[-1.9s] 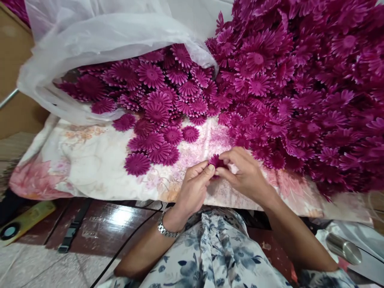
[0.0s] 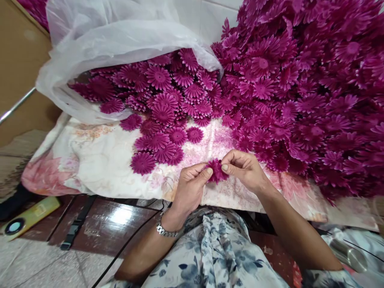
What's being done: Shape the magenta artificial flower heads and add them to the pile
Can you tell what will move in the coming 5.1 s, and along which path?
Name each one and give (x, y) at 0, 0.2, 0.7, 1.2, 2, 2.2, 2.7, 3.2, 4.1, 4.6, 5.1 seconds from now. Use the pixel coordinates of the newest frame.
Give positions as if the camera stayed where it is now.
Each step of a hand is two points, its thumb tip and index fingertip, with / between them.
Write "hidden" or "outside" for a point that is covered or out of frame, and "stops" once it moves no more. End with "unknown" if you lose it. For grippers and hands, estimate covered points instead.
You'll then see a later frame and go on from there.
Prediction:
stack of magenta flower heads: (216, 170) (216, 172) (209, 167) (215, 169) (211, 171) (210, 169) (211, 171) (211, 172) (213, 166) (220, 166) (219, 168)
left hand: (219, 170)/(216, 177) (215, 170)/(213, 178) (210, 165)/(210, 169) (216, 169)/(216, 174) (212, 170)/(210, 178) (211, 169)/(210, 176) (212, 171)/(211, 179) (215, 172)/(215, 177) (212, 166)/(209, 164) (219, 164)/(219, 165) (222, 168)/(217, 165)
right hand: (221, 167)/(225, 169) (221, 165)/(226, 171) (246, 135)/(248, 135) (228, 152)/(229, 157) (236, 140)/(235, 145) (226, 150)/(229, 147) (239, 134)/(238, 135) (213, 167)/(216, 172) outside (372, 206)/(374, 204) outside

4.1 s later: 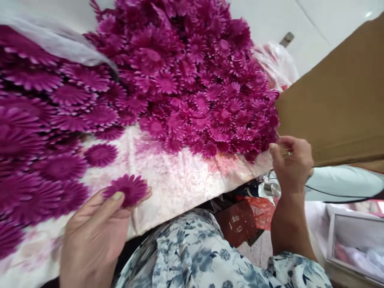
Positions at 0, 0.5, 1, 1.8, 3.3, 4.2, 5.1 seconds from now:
stack of magenta flower heads: (127, 190) (137, 186) (136, 190) (152, 188) (148, 194) (132, 195) (148, 195)
left hand: (128, 191)/(117, 192) (138, 183)/(135, 186) (141, 187)/(131, 187) (148, 189)/(149, 202) (140, 195)/(144, 190) (124, 197)/(124, 205) (144, 199)/(150, 193)
right hand: (271, 146)/(277, 142) (270, 157)/(271, 154) (282, 151)/(285, 152) (154, 189)/(165, 184) (159, 185)/(162, 189) (183, 158)/(184, 159) (154, 190)/(151, 194)

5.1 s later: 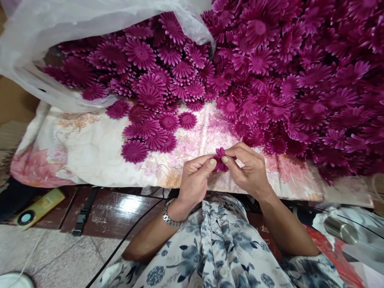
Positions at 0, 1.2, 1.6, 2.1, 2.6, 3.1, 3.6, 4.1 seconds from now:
stack of magenta flower heads: (220, 160) (221, 159) (219, 161) (215, 156) (214, 161) (207, 154) (217, 162) (213, 160)
magenta flower head: hidden hidden hidden hidden (227, 153) (240, 151) (231, 158) (237, 157)
left hand: (221, 160)/(222, 159) (224, 161)/(226, 158) (221, 160)/(221, 152) (219, 156)/(220, 145) (215, 155)/(218, 153) (205, 152)/(205, 141) (227, 163)/(226, 165) (215, 160)/(214, 161)
right hand: (224, 158)/(221, 160) (225, 156)/(228, 167) (223, 157)/(225, 160) (215, 171)/(218, 152) (232, 154)/(229, 158) (246, 145)/(251, 157) (227, 161)/(233, 163) (241, 155)/(242, 154)

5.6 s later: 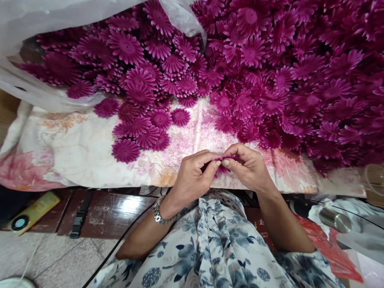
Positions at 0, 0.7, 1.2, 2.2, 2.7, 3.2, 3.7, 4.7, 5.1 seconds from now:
stack of magenta flower heads: (220, 164) (216, 168) (222, 174) (206, 168) (221, 162) (212, 158) (207, 169) (218, 164) (221, 167)
magenta flower head: hidden hidden hidden (223, 157) (225, 154) (228, 151) (231, 148) hidden hidden
left hand: (219, 161)/(225, 163) (222, 162)/(219, 165) (222, 171)/(218, 175) (211, 158)/(213, 154) (221, 161)/(225, 161) (219, 154)/(212, 154) (213, 155)/(215, 155) (219, 162)/(218, 160) (223, 165)/(221, 166)
right hand: (221, 161)/(224, 161) (225, 153)/(228, 162) (253, 133)/(247, 138) (228, 152)/(230, 158) (228, 152)/(231, 163) (229, 157)/(223, 151) (230, 152)/(230, 156) (223, 161)/(226, 168) (229, 157)/(227, 162)

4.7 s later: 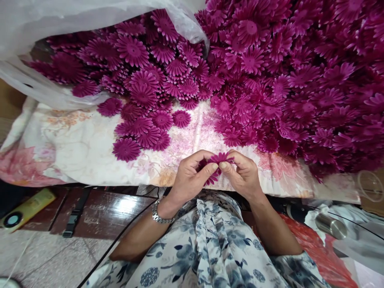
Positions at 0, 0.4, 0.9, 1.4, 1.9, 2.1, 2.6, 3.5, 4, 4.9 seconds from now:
stack of magenta flower heads: (216, 166) (218, 169) (216, 167) (215, 168) (217, 169) (220, 169) (220, 171) (215, 167) (215, 168) (211, 151)
left hand: (217, 164)/(216, 162) (220, 166)/(219, 168) (220, 165)/(217, 167) (217, 166)/(218, 167) (213, 168)/(219, 171) (209, 169)/(220, 170) (204, 170)/(219, 171) (223, 172)/(219, 173) (213, 166)/(213, 172) (216, 141)/(219, 131)
right hand: (221, 163)/(224, 170) (227, 159)/(225, 163) (224, 165)/(223, 165) (219, 170)/(222, 166) (220, 175)/(220, 164) (227, 174)/(222, 168) (227, 171)/(226, 175) (226, 168)/(226, 169) (239, 162)/(234, 167) (276, 132)/(268, 130)

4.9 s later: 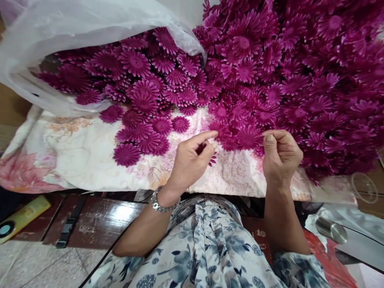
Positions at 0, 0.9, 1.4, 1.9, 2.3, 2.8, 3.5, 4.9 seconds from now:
stack of magenta flower heads: (209, 155) (201, 160) (212, 159) (223, 161) (221, 166) (218, 169) (216, 166) (221, 166)
left hand: (214, 146)/(216, 136) (198, 160)/(192, 153) (209, 161)/(202, 159) (217, 164)/(215, 153) (222, 168)/(220, 163) (217, 169)/(216, 168) (217, 165)/(216, 164) (218, 166)/(215, 170)
right hand: (271, 136)/(262, 135) (232, 164)/(232, 161) (255, 120)/(258, 107) (224, 161)/(224, 165) (226, 158)/(232, 175) (238, 148)/(234, 151) (213, 169)/(216, 156) (230, 159)/(229, 162)

